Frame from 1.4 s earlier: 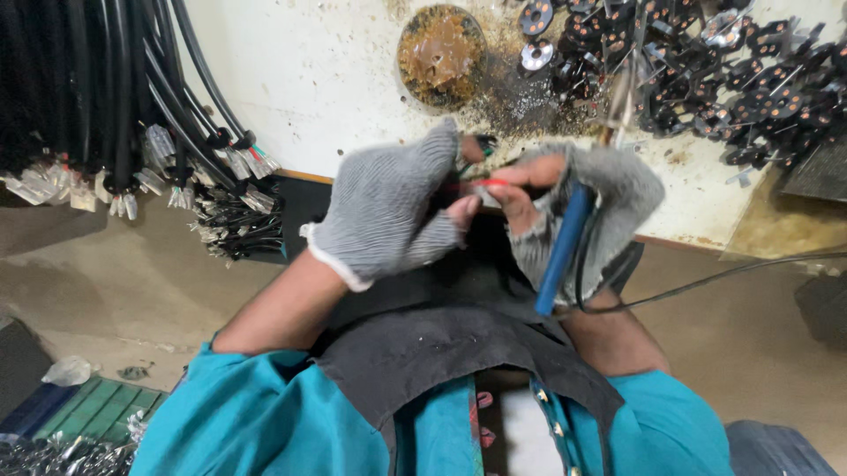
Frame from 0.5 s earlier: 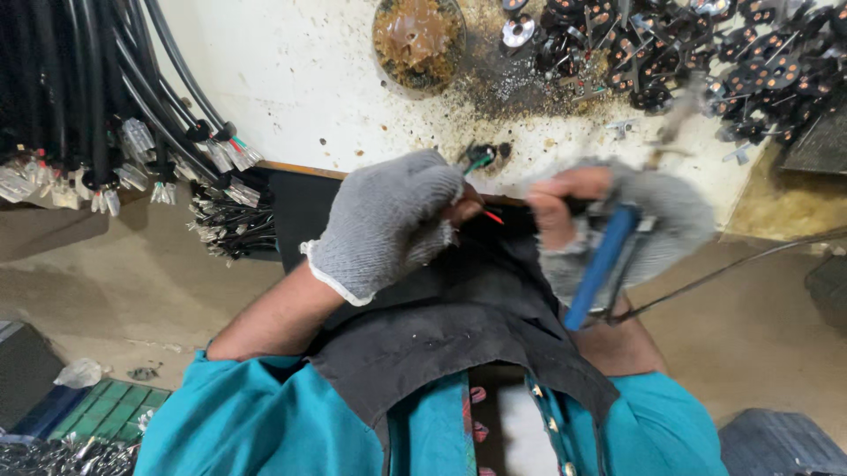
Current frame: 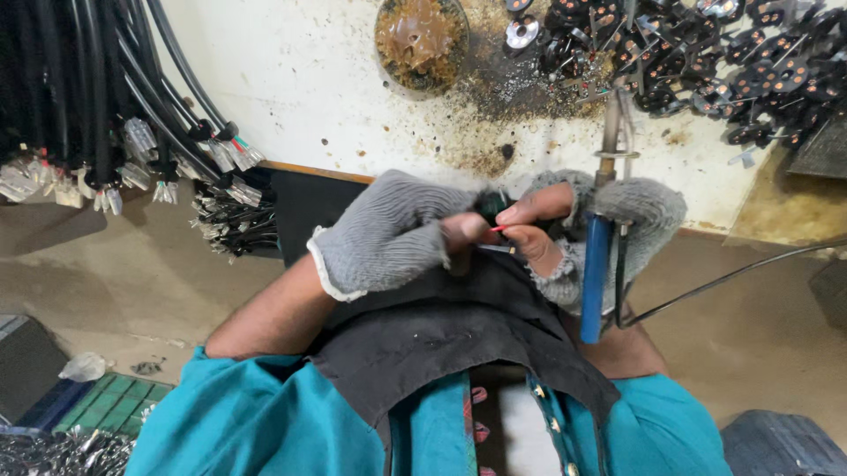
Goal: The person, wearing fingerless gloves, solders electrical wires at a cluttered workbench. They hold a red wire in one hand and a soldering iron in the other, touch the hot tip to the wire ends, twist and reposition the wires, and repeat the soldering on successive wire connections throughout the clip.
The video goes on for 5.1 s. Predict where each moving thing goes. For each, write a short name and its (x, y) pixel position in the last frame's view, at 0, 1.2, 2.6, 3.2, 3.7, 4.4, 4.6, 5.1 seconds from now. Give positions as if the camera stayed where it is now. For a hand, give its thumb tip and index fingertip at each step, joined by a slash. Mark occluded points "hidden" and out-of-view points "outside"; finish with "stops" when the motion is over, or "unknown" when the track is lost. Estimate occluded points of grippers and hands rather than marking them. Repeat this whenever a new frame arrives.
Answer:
blue-handled soldering iron: (601, 218) (594, 219) (583, 228) (543, 187) (541, 186) (539, 251) (537, 249) (524, 253)
black cable with colored wires: (479, 235) (466, 215) (456, 235) (442, 169) (447, 165) (457, 160) (458, 161) (461, 166)
left hand: (474, 232)/(482, 237) (475, 226)/(454, 220) (475, 260)/(458, 250) (453, 181)/(441, 168) (454, 176)/(448, 159) (458, 170)/(447, 163) (461, 174)/(450, 157) (467, 180)/(458, 153)
right hand: (501, 231)/(496, 214) (508, 216)/(516, 208) (491, 206)/(511, 172) (481, 178)/(510, 161) (486, 180)/(494, 153) (502, 236)/(511, 210) (503, 240)/(512, 219) (494, 243)/(504, 223)

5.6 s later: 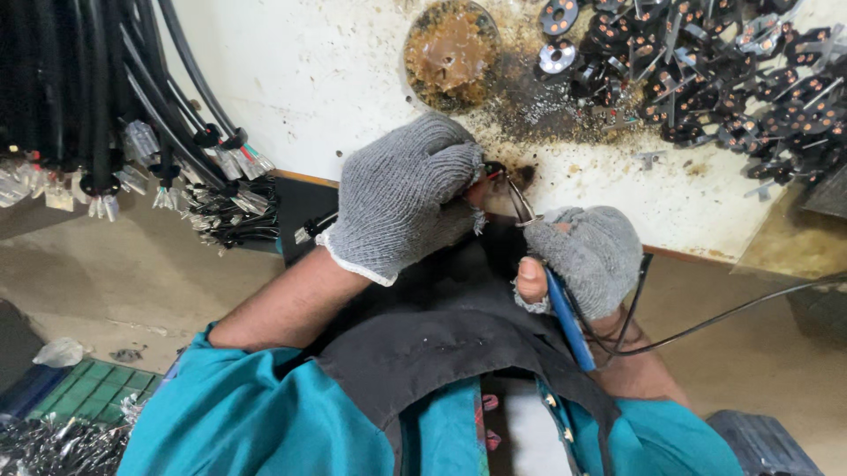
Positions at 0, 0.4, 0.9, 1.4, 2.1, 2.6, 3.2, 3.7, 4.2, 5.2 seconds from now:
blue-handled soldering iron: (547, 267) (531, 269) (531, 266) (537, 270) (722, 142) (739, 160) (572, 218) (572, 197) (520, 248) (588, 230)
black cable with colored wires: (479, 178) (479, 182) (481, 179) (478, 182) (479, 172) (478, 172) (479, 172) (475, 175) (480, 177) (478, 203)
black round contact disc: hidden hidden hidden hidden hidden (653, 108) (519, 193) (526, 163) (529, 163) (523, 170)
left hand: (481, 191)/(474, 170) (481, 198)/(473, 170) (480, 197)/(476, 167) (478, 198)/(473, 169) (484, 179)/(472, 165) (484, 180)/(475, 161) (477, 190)/(473, 159) (481, 196)/(475, 160) (481, 195)/(476, 162) (475, 214)/(466, 188)
right hand: (511, 258)/(525, 234) (510, 261)/(519, 245) (508, 255)/(516, 235) (511, 258)/(526, 234) (670, 102)/(758, 88) (643, 128)/(728, 113) (527, 190)/(530, 183) (528, 172)/(532, 167) (504, 218)/(534, 192) (491, 217)/(517, 181)

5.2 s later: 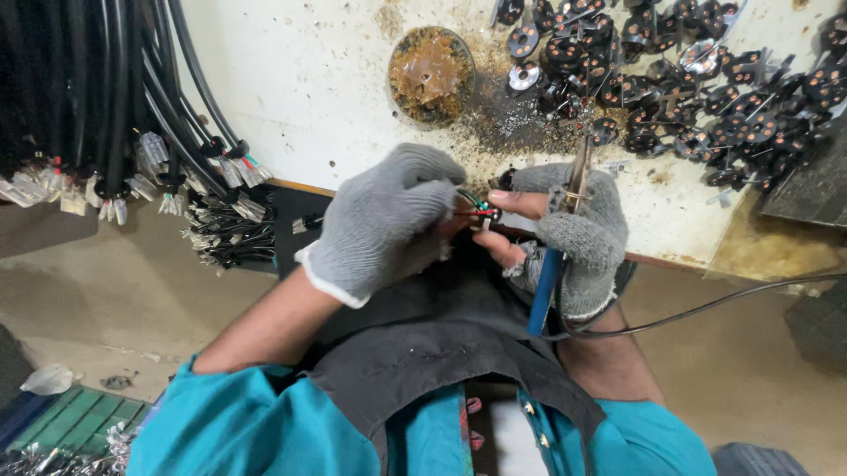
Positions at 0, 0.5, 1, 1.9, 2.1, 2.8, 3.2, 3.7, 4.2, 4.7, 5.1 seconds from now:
blue-handled soldering iron: (561, 235) (569, 223) (544, 210) (541, 216) (583, 243) (580, 257) (585, 238) (589, 248) (574, 225) (556, 217) (592, 242)
black cable with colored wires: hidden hidden hidden (197, 115) (416, 232) (470, 256) (450, 273) (457, 242) (328, 110) (343, 112) (458, 201)
black round contact disc: (508, 180) (508, 180) (508, 180) (508, 180) (508, 180) (508, 180) (508, 180) (508, 180) (494, 182) (492, 185) (487, 187)
right hand: (474, 225)/(495, 192) (521, 195)/(529, 175) (496, 194)/(503, 179) (494, 195)/(504, 172) (500, 231)/(531, 196) (499, 264)/(497, 250) (491, 265)/(493, 255) (494, 249)/(497, 239) (509, 206)/(524, 202) (491, 208)/(516, 195) (528, 263)/(547, 219)

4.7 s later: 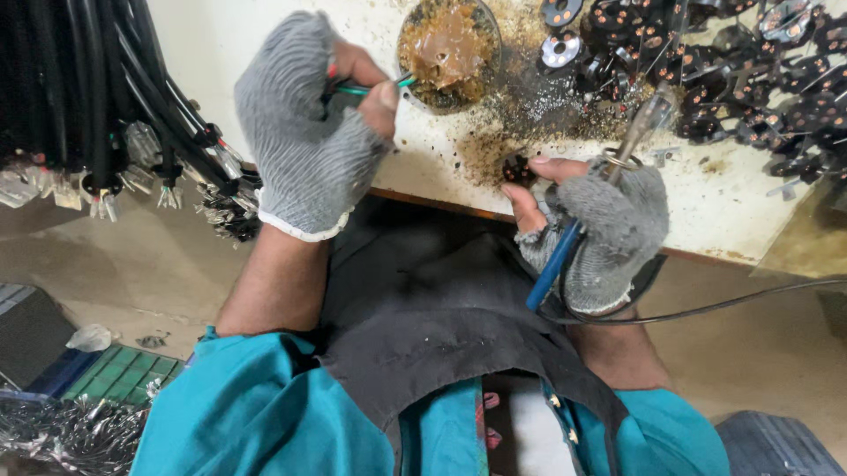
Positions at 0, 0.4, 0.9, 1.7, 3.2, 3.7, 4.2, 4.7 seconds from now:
blue-handled soldering iron: (589, 205) (634, 244) (566, 273) (548, 276) (550, 274) (607, 222) (612, 192) (613, 210)
black cable with colored wires: (347, 89) (478, 186) (485, 188) (489, 194) (493, 192) (493, 186) (497, 188) (492, 205)
left hand: (391, 88)/(369, 94) (483, 206)/(468, 183) (488, 211)/(481, 176) (488, 212)/(486, 176) (487, 212)/(494, 170) (490, 209)/(488, 171) (499, 208)/(488, 172) (492, 212)/(482, 189)
right hand: (514, 192)/(544, 180) (558, 269)/(580, 211) (531, 262)/(551, 252) (524, 257)/(539, 254) (523, 261)/(528, 245) (554, 199)/(576, 195) (509, 196)/(530, 183) (523, 221)/(555, 199)

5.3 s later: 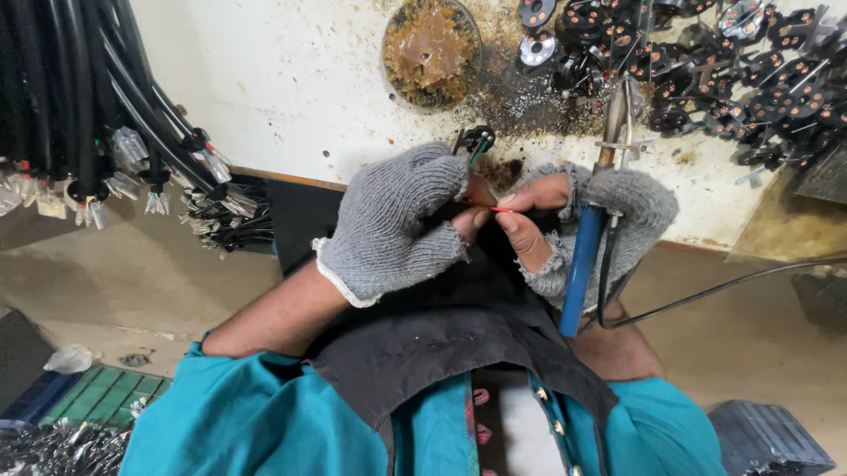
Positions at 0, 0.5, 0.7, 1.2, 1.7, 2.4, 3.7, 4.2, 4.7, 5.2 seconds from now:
blue-handled soldering iron: (594, 209) (626, 236) (614, 205) (600, 217) (558, 212) (547, 206) (526, 269) (527, 266) (525, 270) (529, 273)
black cable with colored wires: (474, 204) (355, 179) (337, 79) (361, 179) (469, 248) (464, 181) (470, 180) stops
black round contact disc: (478, 139) (330, 85) outside (375, 89) (424, 127) (479, 170) stops
left hand: (475, 221)/(470, 199) (403, 160)/(381, 166) (376, 77)/(348, 89) (393, 178)/(378, 180) (460, 265)/(451, 240) (461, 202)/(455, 172) (466, 200)/(466, 169) (471, 190)/(467, 165) (468, 192)/(468, 165) (467, 196)/(468, 169)
right hand: (503, 212)/(546, 191) (528, 187)/(546, 184) (541, 176)/(562, 177) (521, 188)/(536, 174) (506, 203)/(504, 188) (490, 194)/(506, 169) (499, 261)/(516, 262) (497, 254)/(509, 242) (496, 261)/(503, 250) (501, 267)/(505, 251)

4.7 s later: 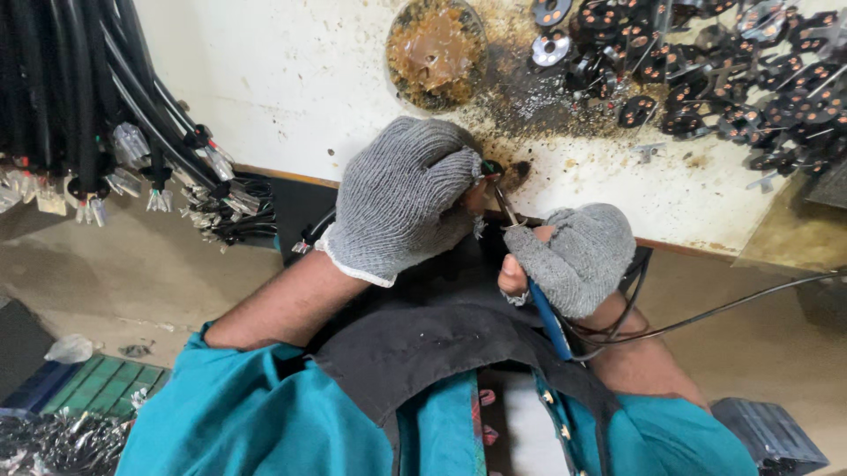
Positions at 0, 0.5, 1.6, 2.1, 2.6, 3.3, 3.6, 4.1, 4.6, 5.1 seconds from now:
blue-handled soldering iron: (529, 270) (533, 273) (704, 188) (572, 220) (592, 185) (566, 213) (594, 221) (609, 221) (569, 207) (573, 200)
black cable with colored wires: (476, 177) (477, 180) (478, 170) (478, 169) (477, 170) (479, 163) (481, 163) (442, 202) hidden hidden
black round contact disc: (490, 169) (491, 172) (494, 167) (492, 166) (490, 167) (493, 161) (497, 162) (533, 189) hidden hidden
black round contact disc: hidden hidden hidden (515, 196) (538, 145) (535, 153) (537, 166) (542, 165) (526, 165) (512, 166)
left hand: (474, 192)/(475, 165) (473, 195)/(475, 168) (471, 193)/(473, 164) (469, 187)/(470, 160) (473, 185)/(468, 165) (476, 176)/(470, 157) (478, 175)/(469, 162) (427, 226)/(433, 163) (644, 259)/(666, 234) (133, 89)/(90, 76)
right hand: (500, 260)/(507, 250) (505, 266)/(509, 251) (633, 142)/(641, 150) (531, 199)/(532, 188) (539, 167)/(547, 156) (524, 169)/(527, 191) (512, 183)/(538, 169) (515, 199)/(544, 176) (537, 168)/(536, 151) (505, 179)/(527, 158)

